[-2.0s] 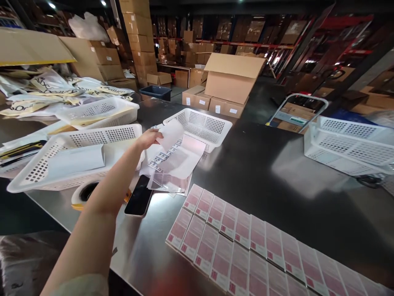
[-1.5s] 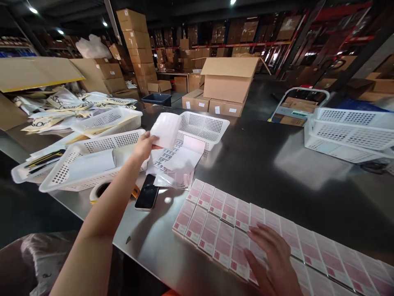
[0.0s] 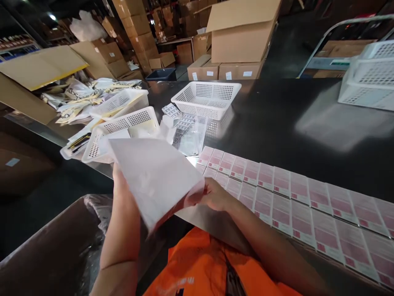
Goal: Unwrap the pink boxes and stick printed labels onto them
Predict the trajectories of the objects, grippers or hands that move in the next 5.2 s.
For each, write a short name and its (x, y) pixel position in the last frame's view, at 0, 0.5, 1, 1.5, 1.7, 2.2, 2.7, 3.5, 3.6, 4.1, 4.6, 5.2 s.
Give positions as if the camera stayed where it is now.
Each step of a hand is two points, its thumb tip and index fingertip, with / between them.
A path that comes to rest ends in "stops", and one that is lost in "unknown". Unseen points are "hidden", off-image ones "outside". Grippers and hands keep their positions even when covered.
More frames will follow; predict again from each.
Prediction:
white label backing strip: (157, 177) (165, 192) (164, 216) (178, 212) (181, 211) (181, 213) (182, 214) (181, 216) (181, 217) (168, 208) (163, 218) (169, 208)
silver printed label: hidden (170, 209) (171, 201) (185, 197) (187, 197) (186, 196) (187, 196) (186, 199) (185, 200) (183, 206) (195, 175) (197, 170)
silver printed label: hidden (153, 213) (156, 201) (174, 195) (177, 195) (177, 197) hidden hidden hidden hidden (167, 193) (174, 184)
right hand: (188, 203)/(188, 198) (182, 208)/(185, 203) (174, 197)/(176, 200) (195, 190)/(192, 189) (197, 190)/(194, 189) (195, 188)/(193, 190) (193, 190)/(193, 187) (191, 194)/(186, 192) (191, 194)/(187, 193) (191, 209)/(187, 213) (199, 170)/(200, 166) (201, 165)/(199, 161)

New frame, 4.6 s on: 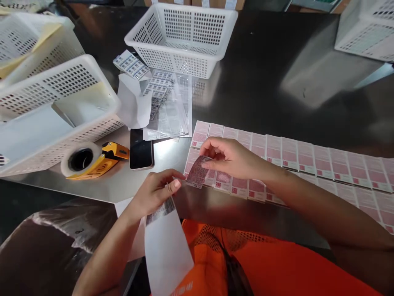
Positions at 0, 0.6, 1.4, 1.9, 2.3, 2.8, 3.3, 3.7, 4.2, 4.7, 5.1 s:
white label backing strip: (163, 243) (167, 214) (173, 195) (176, 192) (176, 192) (176, 193) (176, 193) (177, 195) (179, 204) (184, 199) (188, 214)
silver printed label: (197, 173) (196, 162) (195, 163) (196, 163) (196, 163) (196, 164) (196, 163) stops
silver printed label: (160, 211) (167, 190) (177, 182) (180, 182) (180, 182) (180, 183) (181, 183) (181, 183) (174, 185) (178, 188) (182, 191)
left hand: (183, 179)/(185, 183) (188, 166)/(184, 177) (188, 165)/(184, 180) (191, 166)/(183, 181) (191, 166)/(182, 180) (190, 166)/(183, 180) (190, 167)/(182, 180) (191, 166)/(183, 180) (194, 165)/(183, 179) (166, 150)/(161, 171) (183, 182)/(178, 180)
right hand: (203, 165)/(202, 158) (200, 153)/(197, 147) (199, 148)/(200, 152) (199, 148)/(199, 151) (200, 148)/(200, 152) (200, 148)/(199, 152) (200, 148)/(200, 152) (201, 147)/(204, 139) (197, 154)/(202, 141) (194, 182)/(192, 161) (198, 180)/(195, 174)

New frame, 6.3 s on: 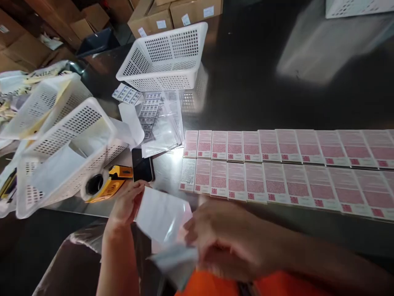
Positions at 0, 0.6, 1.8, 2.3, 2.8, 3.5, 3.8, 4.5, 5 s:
white label backing strip: (163, 218) (185, 235) (185, 230) (186, 230) (185, 230) (192, 237) (192, 236) (183, 219) (146, 252)
silver printed label: (175, 263) (199, 173) stops
left hand: (147, 185)/(147, 191) (196, 178)/(191, 191) (198, 177)/(191, 191) (198, 178)/(192, 192) (200, 176)/(191, 191) (202, 177)/(197, 192) (204, 177)/(196, 192) (163, 174)/(158, 194) (122, 245)/(125, 232)
right hand: (194, 272)/(198, 260) (204, 168)/(211, 162) (204, 158)/(210, 164) (204, 158)/(210, 164) (203, 158)/(212, 152) (202, 170)/(208, 156) (202, 171)/(208, 154) (206, 198)/(202, 172) (200, 187)/(199, 165)

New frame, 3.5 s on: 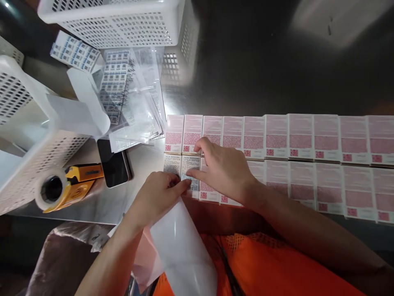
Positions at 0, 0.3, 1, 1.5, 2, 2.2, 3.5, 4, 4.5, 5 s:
white label backing strip: (179, 247) (171, 237) (161, 208) (141, 232) (86, 286) stops
sheet of silver labels: hidden hidden hidden hidden hidden hidden (129, 252) (136, 234) (139, 238) (126, 294)
left hand: (190, 180)/(183, 196) (192, 180)/(182, 196) (127, 195)/(126, 217) (80, 290)/(89, 261) unknown
right hand: (190, 170)/(197, 151) (189, 172)/(197, 149) (192, 219)/(187, 183) (182, 213)/(182, 173) (215, 199)/(217, 171) (211, 210)/(211, 182) (145, 222)/(154, 193) (165, 248)/(153, 222) (172, 239)/(158, 238) (165, 236)/(178, 221)

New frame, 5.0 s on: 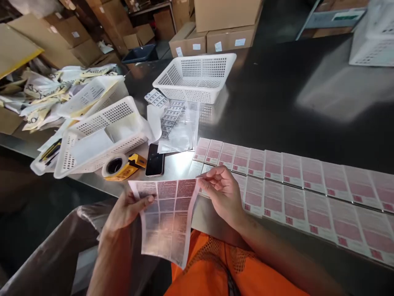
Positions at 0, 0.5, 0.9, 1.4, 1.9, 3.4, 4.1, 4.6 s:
sheet of silver labels: (166, 215) (185, 203) (190, 202) (203, 203) (193, 198) (162, 203) (174, 201) (177, 200)
silver printed label: (186, 189) (203, 189) (207, 183) (217, 179) (207, 172) (204, 217) (222, 181) (223, 182)
left hand: (154, 196)/(154, 190) (171, 178)/(166, 174) (173, 181)/(169, 178) (182, 183)/(173, 178) (159, 170)/(160, 172) (157, 169)/(158, 173) (219, 186)/(211, 200) (218, 186)/(211, 200)
right hand: (199, 181)/(207, 177) (216, 185)/(219, 173) (221, 180)/(218, 179) (232, 175)/(234, 170) (218, 185)/(214, 186) (210, 223)/(214, 218) (228, 175)/(234, 174) (228, 172)/(231, 176)

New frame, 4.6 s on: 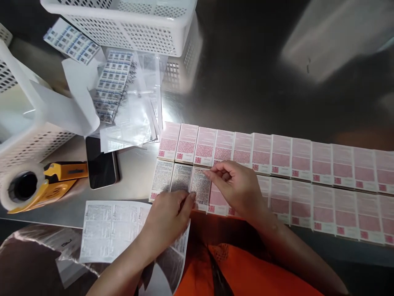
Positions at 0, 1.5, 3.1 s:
right hand: (207, 172)/(211, 176) (208, 169)/(217, 169) (196, 190)/(208, 169)

